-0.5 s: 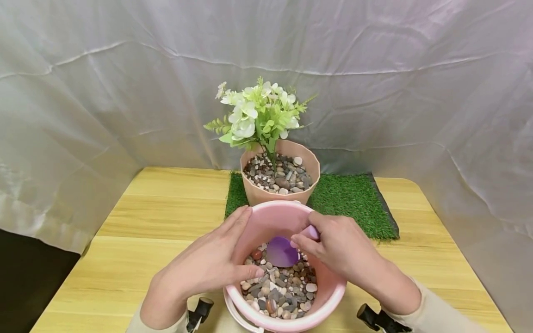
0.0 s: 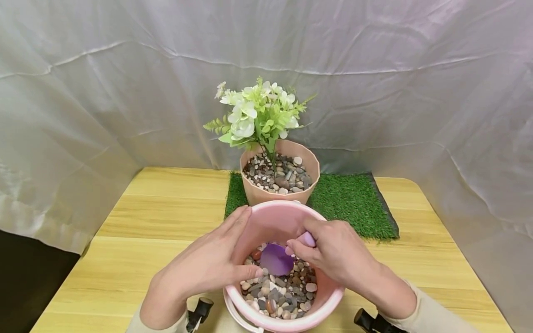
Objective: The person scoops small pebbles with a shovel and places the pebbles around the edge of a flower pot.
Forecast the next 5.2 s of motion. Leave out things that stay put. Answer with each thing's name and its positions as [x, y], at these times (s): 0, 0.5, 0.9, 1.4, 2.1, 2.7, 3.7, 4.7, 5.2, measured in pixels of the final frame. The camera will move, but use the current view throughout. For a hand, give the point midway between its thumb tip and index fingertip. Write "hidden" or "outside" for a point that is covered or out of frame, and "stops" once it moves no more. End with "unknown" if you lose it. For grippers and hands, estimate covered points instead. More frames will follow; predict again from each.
purple shovel with pink handle: [289, 253] [278, 246] [292, 248] [303, 254] [301, 260] [300, 261] [291, 255] [297, 264] [283, 263]
right hand: [295, 242] [286, 247] [298, 244] [311, 241] [306, 244] [310, 245] [294, 233] [302, 245] [287, 244]

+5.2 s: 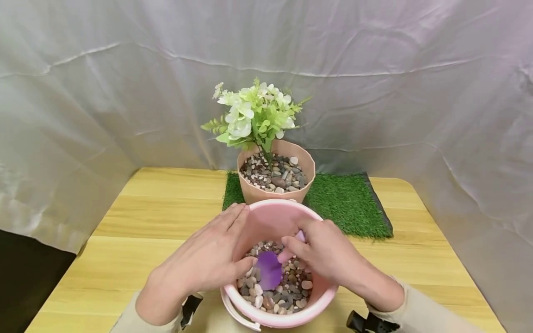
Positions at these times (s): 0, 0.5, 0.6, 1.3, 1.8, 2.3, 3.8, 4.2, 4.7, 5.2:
purple shovel with pink handle: [279, 260] [276, 259] [276, 256] [285, 251] [299, 250] [287, 263] [286, 238] [292, 231] [321, 214] [338, 164]
scoopful of small pebbles: hidden hidden hidden hidden hidden hidden [244, 251] [248, 241] [273, 218] [301, 164]
right hand: [283, 241] [284, 241] [285, 238] [305, 230] [307, 236] [290, 242] [310, 221] [319, 216] [352, 198] [365, 152]

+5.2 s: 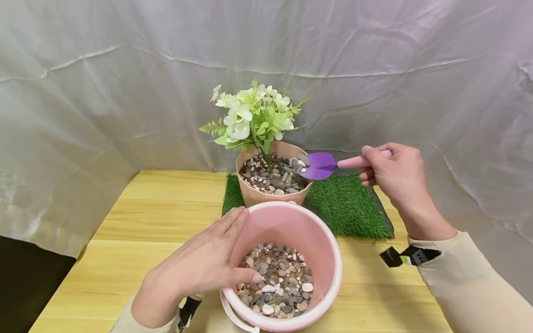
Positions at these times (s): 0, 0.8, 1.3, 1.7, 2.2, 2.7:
purple shovel with pink handle: [337, 165] [343, 159] [342, 165] [372, 181] [365, 226] [352, 249]
right hand: [364, 152] [365, 147] [366, 156] [406, 177] [391, 221] [361, 269]

